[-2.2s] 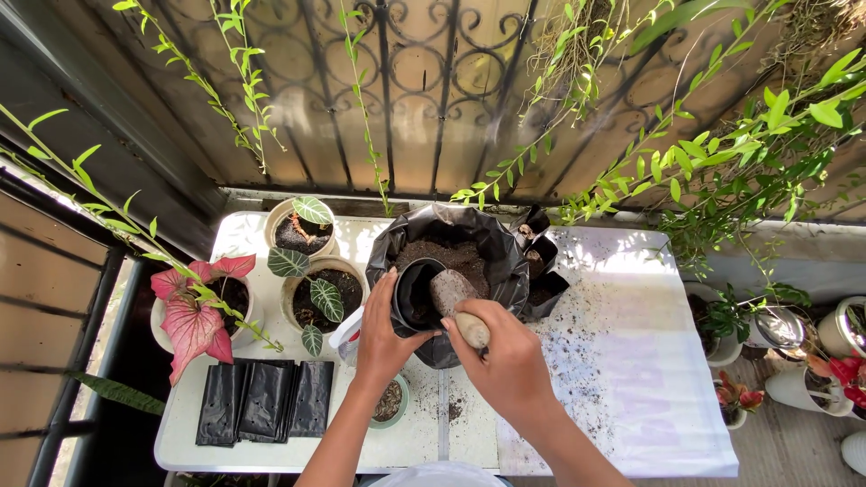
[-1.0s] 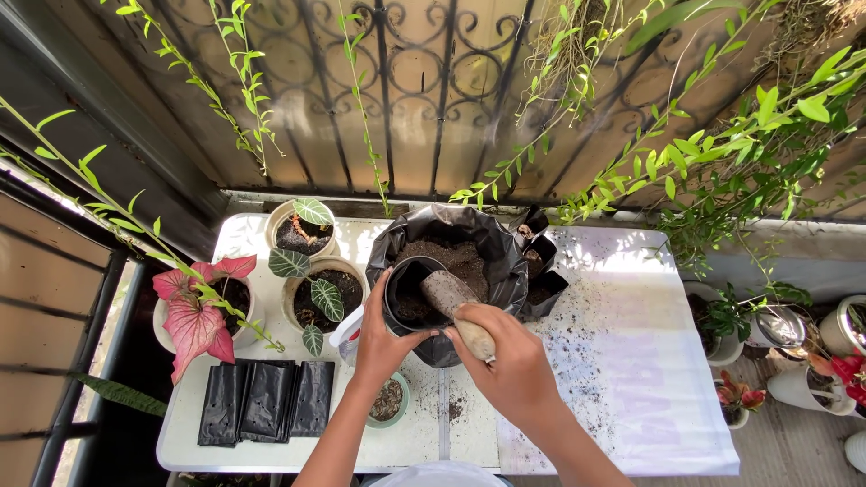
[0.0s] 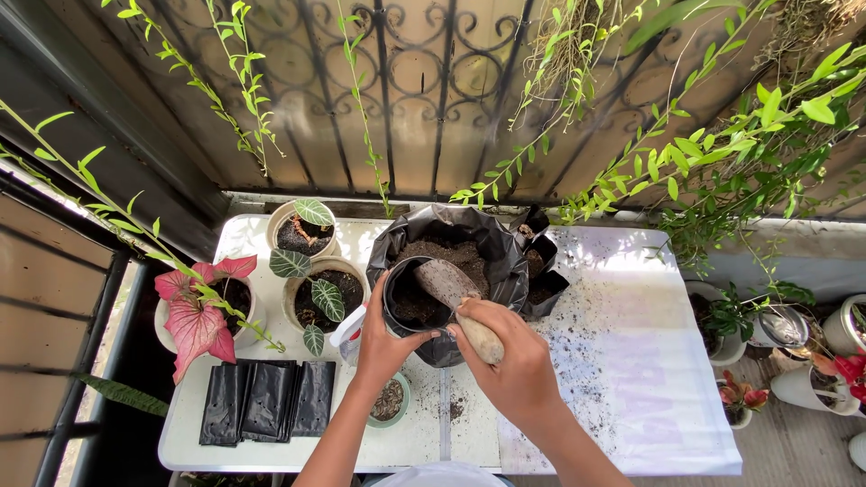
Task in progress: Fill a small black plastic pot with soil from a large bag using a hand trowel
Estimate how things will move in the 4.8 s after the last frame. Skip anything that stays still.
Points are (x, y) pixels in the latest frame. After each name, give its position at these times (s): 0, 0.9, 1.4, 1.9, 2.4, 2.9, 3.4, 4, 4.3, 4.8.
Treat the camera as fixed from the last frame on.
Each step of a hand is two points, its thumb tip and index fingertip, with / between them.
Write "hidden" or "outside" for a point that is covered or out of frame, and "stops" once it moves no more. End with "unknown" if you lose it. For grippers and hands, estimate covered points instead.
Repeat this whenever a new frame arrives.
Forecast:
small black plastic pot: (418, 296) (373, 281) (380, 284) (387, 284) (406, 291) (409, 299) (400, 296) (376, 293) (377, 294) (388, 293)
hand trowel with wooden handle: (460, 304) (482, 282) (490, 284) (516, 290) (548, 296) (456, 311) (493, 301) (491, 280) (488, 284) (515, 290)
left hand: (438, 332)/(386, 273) (397, 313)/(335, 266) (402, 315)/(342, 267) (407, 318)/(349, 269) (427, 326)/(370, 266) (430, 337)/(377, 276) (421, 333)/(369, 278) (399, 323)/(340, 277) (400, 323)/(341, 276) (410, 329)/(352, 274)
right hand: (455, 333)/(461, 310) (489, 278)/(492, 273) (505, 279)/(506, 275) (543, 287)/(543, 283) (596, 288)/(596, 285) (457, 340)/(466, 316) (502, 325)/(502, 315) (502, 278)/(505, 272) (502, 278)/(502, 273) (538, 284)/(540, 281)

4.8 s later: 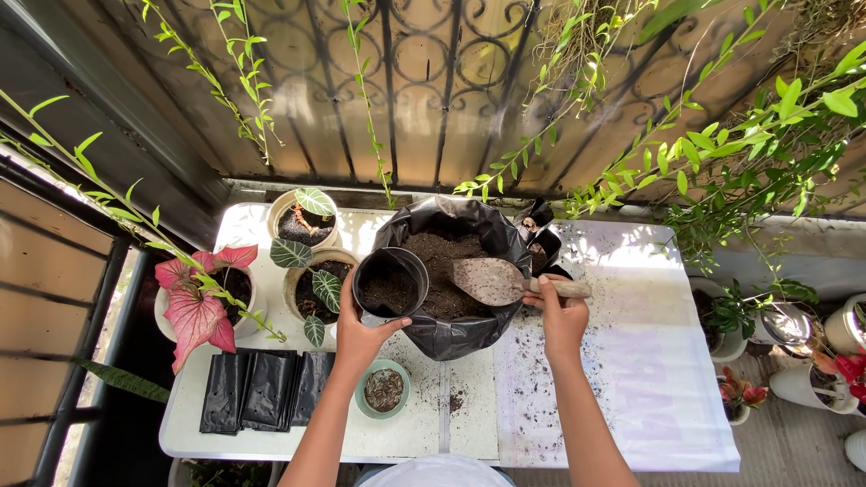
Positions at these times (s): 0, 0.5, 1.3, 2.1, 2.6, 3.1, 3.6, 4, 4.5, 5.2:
small black plastic pot: (390, 285) (409, 282) (421, 289) (420, 292) (413, 288) (414, 289) (411, 290) (414, 290) (413, 288) (420, 288)
hand trowel with wooden handle: (518, 284) (549, 289) (467, 297) (458, 316) (466, 306) (454, 309) (456, 300) (451, 300) (446, 317) (463, 307)
left hand: (411, 322)/(354, 265) (430, 317)/(373, 259) (438, 326)/(391, 264) (437, 331)/(390, 266) (433, 327)/(383, 264) (433, 327)/(383, 265) (431, 327)/(379, 267) (433, 326)/(383, 265) (431, 323)/(382, 265) (437, 327)/(391, 263)
right hand: (541, 278)/(543, 276) (581, 285)/(583, 285) (468, 325)/(470, 301) (456, 345)/(463, 322) (470, 335)/(477, 311) (454, 340)/(461, 317) (455, 331)/(461, 306) (444, 336)/(448, 310) (444, 350)/(446, 326) (459, 339)/(464, 316)

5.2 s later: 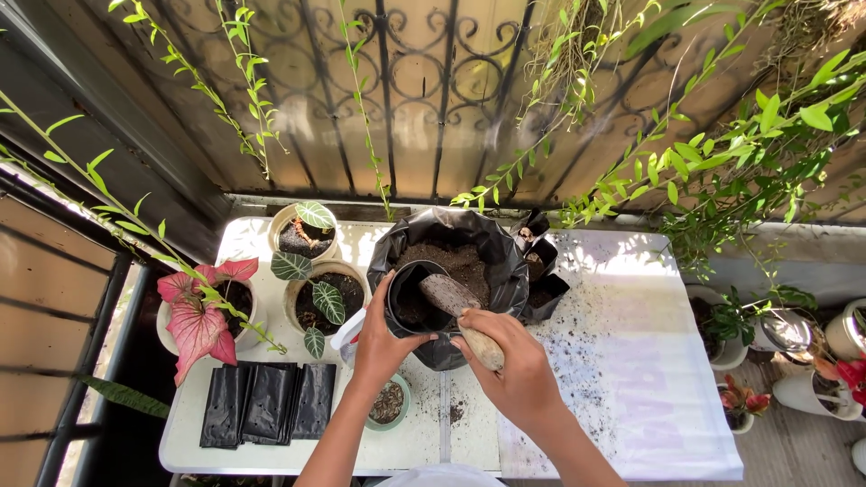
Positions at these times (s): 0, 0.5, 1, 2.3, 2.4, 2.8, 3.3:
small black plastic pot: (419, 298) (418, 296) (418, 297) (397, 289) (397, 290) (405, 295) (428, 324)
hand trowel with wooden handle: (461, 314) (464, 322) (454, 317) (451, 266) (447, 268) (450, 262) (451, 270)
left hand: (436, 335)/(390, 273) (437, 333)/(389, 271) (435, 334)/(386, 273) (410, 328)/(364, 272) (411, 329)/(364, 272) (415, 337)/(376, 276) (439, 370)/(409, 293)
right hand: (458, 346)/(462, 323) (462, 356)/(468, 333) (449, 352)/(457, 328) (448, 272)/(447, 255) (445, 274)/(442, 258) (456, 271)/(452, 240) (465, 321)/(451, 310)

